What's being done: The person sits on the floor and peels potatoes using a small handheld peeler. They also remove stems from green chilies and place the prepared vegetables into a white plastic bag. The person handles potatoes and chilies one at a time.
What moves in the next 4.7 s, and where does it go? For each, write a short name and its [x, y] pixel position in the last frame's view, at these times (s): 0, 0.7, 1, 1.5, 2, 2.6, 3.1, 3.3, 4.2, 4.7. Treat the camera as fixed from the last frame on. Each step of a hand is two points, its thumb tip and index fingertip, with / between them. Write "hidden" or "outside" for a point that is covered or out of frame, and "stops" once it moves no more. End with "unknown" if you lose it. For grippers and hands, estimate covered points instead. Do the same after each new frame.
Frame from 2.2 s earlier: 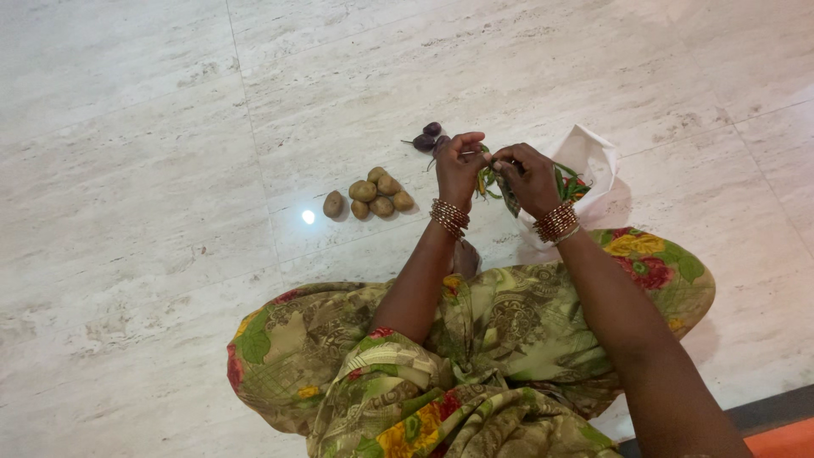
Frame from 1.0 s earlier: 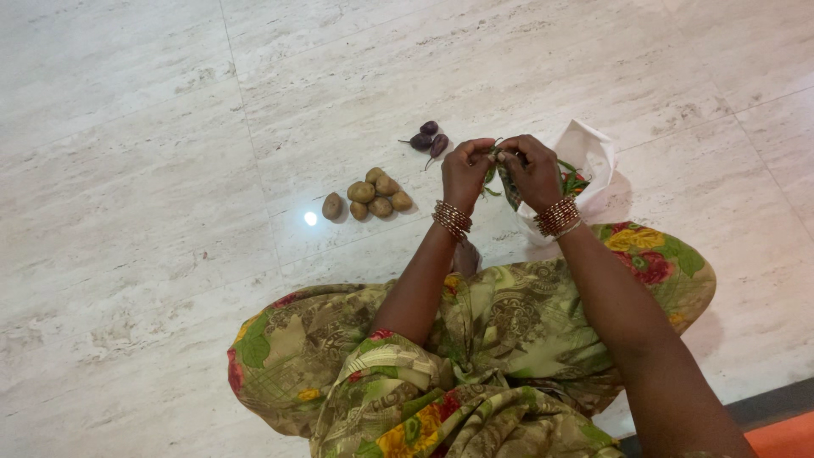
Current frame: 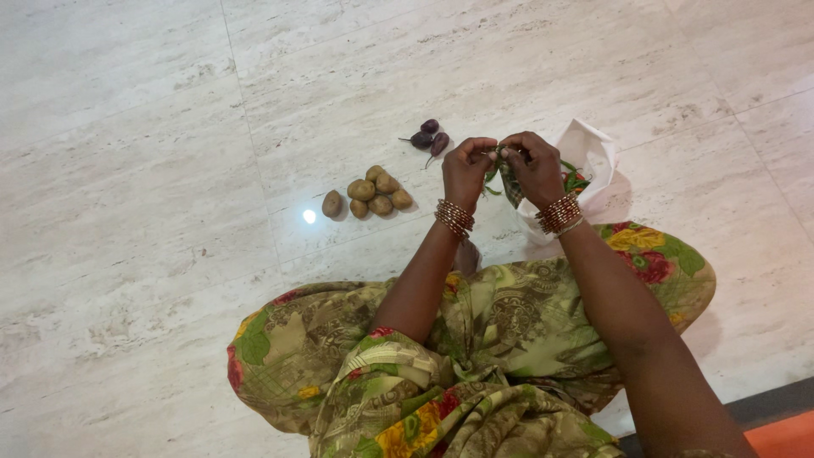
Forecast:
green checked cloth: [511, 186] [510, 187] [507, 189] [508, 190] [512, 184] [507, 190] [507, 190] [501, 193] [541, 166] [534, 165]
green chili: [497, 155] [494, 152] [489, 151] [489, 148] [498, 149] [491, 152] [488, 151] [483, 155] [469, 173] hidden
left hand: [494, 154]/[495, 144] [493, 154]/[492, 142] [486, 151]/[486, 139] [490, 153]/[489, 139] [498, 157]/[496, 144] [490, 152]/[490, 140] [489, 149]/[486, 140] [480, 142]/[475, 135] [470, 178]/[462, 165] [399, 214]/[381, 186]
right hand: [506, 151]/[506, 145] [504, 154]/[503, 147] [500, 156]/[500, 151] [497, 156]/[499, 149] [507, 151]/[506, 143] [500, 155]/[500, 151] [500, 154]/[500, 150] [492, 160]/[494, 155] [542, 134]/[544, 130] [535, 135]/[536, 132]

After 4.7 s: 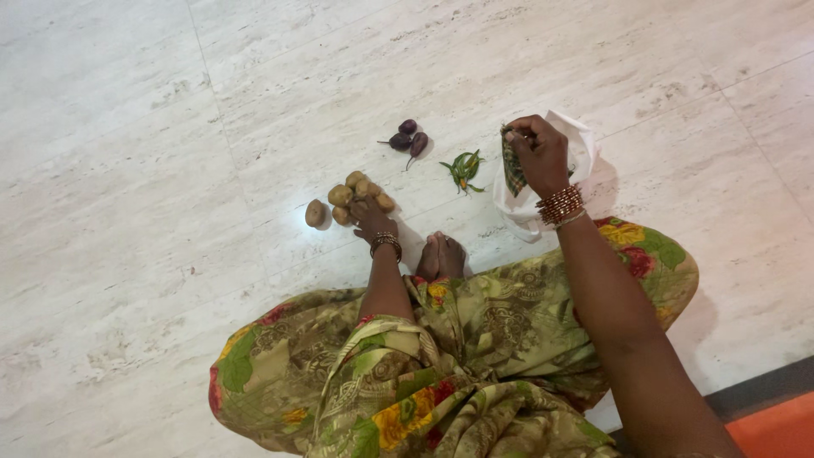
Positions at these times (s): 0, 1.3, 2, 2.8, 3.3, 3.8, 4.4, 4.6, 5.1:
green checked cloth: [513, 163] [521, 160] [474, 155] [423, 180] [442, 164] [443, 160] [436, 177] [440, 160] [437, 177]
oval brown potato: hidden [351, 214] [432, 193] [422, 188] [416, 185] [438, 199] [435, 199] [433, 199] hidden
left hand: [386, 220]/[366, 193] [377, 216]/[354, 206] [435, 160]/[429, 164] [398, 168]/[417, 159] [401, 159]/[423, 148] [430, 163]/[443, 157] [425, 163]/[434, 160] [432, 163]/[443, 156] [418, 156]/[416, 163]
right hand: [510, 134]/[511, 130] [517, 130]/[520, 125] [483, 139]/[480, 122] [427, 201]/[426, 161] [444, 173]/[437, 151] [452, 166]/[438, 150] [434, 189]/[431, 150] [447, 169]/[436, 146] [432, 188]/[433, 151]

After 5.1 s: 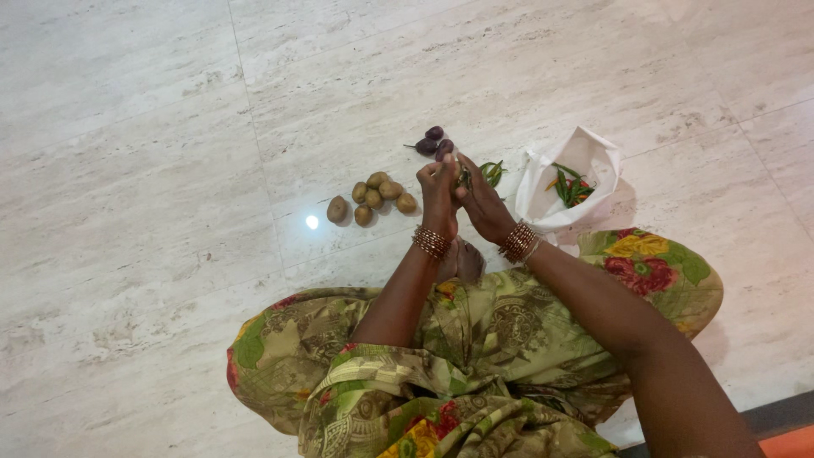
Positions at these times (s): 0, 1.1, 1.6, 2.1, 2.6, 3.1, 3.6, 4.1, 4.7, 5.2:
green checked cloth: [463, 178] [488, 168] [462, 172] [474, 162] [474, 166] [457, 175] [472, 173] [468, 173] [465, 176] [452, 183]
oval brown potato: hidden [477, 169] [453, 168] [468, 177] [458, 172] [449, 167] [453, 171] hidden hidden [444, 162]
left hand: [446, 156]/[442, 164] [480, 175]/[473, 156] [453, 163]/[453, 153] [459, 164]/[470, 157] [464, 165]/[473, 166] [435, 162]/[441, 159] [459, 166]/[450, 159] [457, 168]/[468, 167] [453, 163]/[467, 157] [432, 160]/[446, 155]
right hand: [458, 188]/[461, 153] [498, 152]/[475, 146] [462, 182]/[459, 151] [484, 160]/[463, 150] [478, 177]/[472, 146] [456, 189]/[458, 150] [472, 182]/[466, 148] [471, 186]/[466, 149] [469, 191]/[466, 147] [453, 202]/[455, 157]

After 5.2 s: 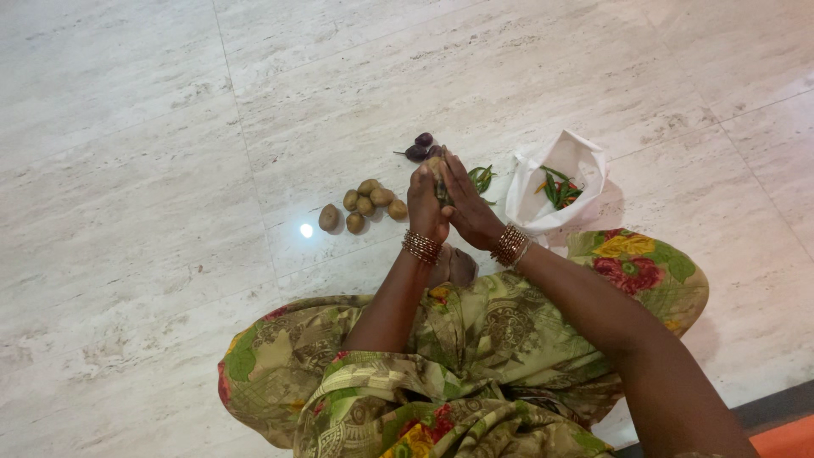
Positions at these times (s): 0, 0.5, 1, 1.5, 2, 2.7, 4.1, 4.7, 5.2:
green checked cloth: [441, 188] [457, 165] [461, 156] [474, 179] [474, 182] [469, 189] [478, 153] stops
oval brown potato: [434, 168] [448, 170] [457, 174] [327, 189] [330, 203] [330, 216] stops
small brown potato: [397, 210] [397, 210] [397, 210] [397, 210] [397, 210] [386, 198] hidden hidden [474, 155]
left hand: [422, 166]/[435, 161] [449, 170]/[448, 157] [463, 178]/[462, 162] [342, 186]/[328, 182] [348, 204]/[331, 192] [408, 213]/[407, 201] [476, 145]/[488, 155] [473, 146]/[484, 142] [467, 143]/[481, 140]
right hand: [443, 207]/[444, 163] [463, 185]/[462, 144] [472, 165]/[475, 143] [492, 160]/[482, 153] [494, 159]/[480, 156] [485, 167]/[470, 165] [479, 176]/[480, 141] [480, 178]/[483, 136] [475, 179]/[486, 135]

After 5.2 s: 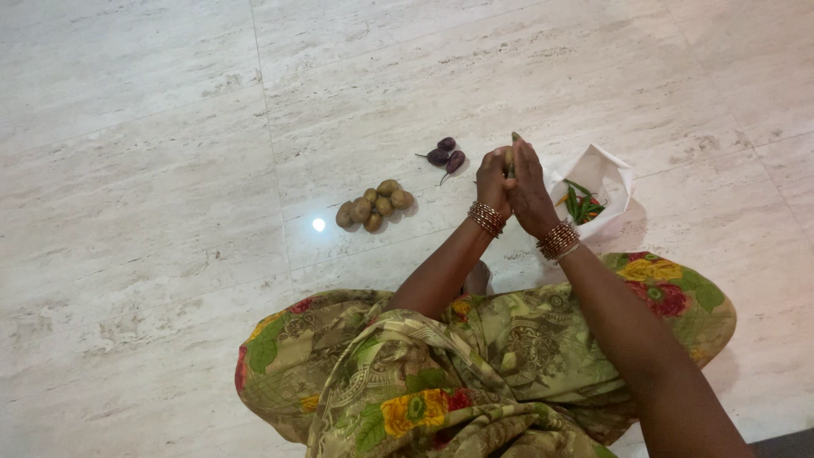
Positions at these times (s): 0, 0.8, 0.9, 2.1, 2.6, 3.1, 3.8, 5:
green checked cloth: [511, 160] [527, 150] [534, 140] [531, 146] stops
small brown potato: [506, 159] [528, 159] [532, 159] [529, 158] [528, 157] [527, 162] [524, 166] [533, 170]
left hand: [497, 149]/[510, 147] [518, 149]/[525, 153] [533, 155]/[534, 150] [525, 153]/[530, 149] [514, 152]/[516, 149] [523, 154]/[521, 150] [517, 156]/[522, 154] [533, 161]/[534, 160]
right hand: [507, 183]/[519, 141] [529, 165]/[534, 129] [548, 156]/[544, 130] [537, 164]/[540, 134] [545, 160]/[541, 137] [547, 160]/[538, 139] [540, 165]/[535, 141] [542, 163]/[544, 143]

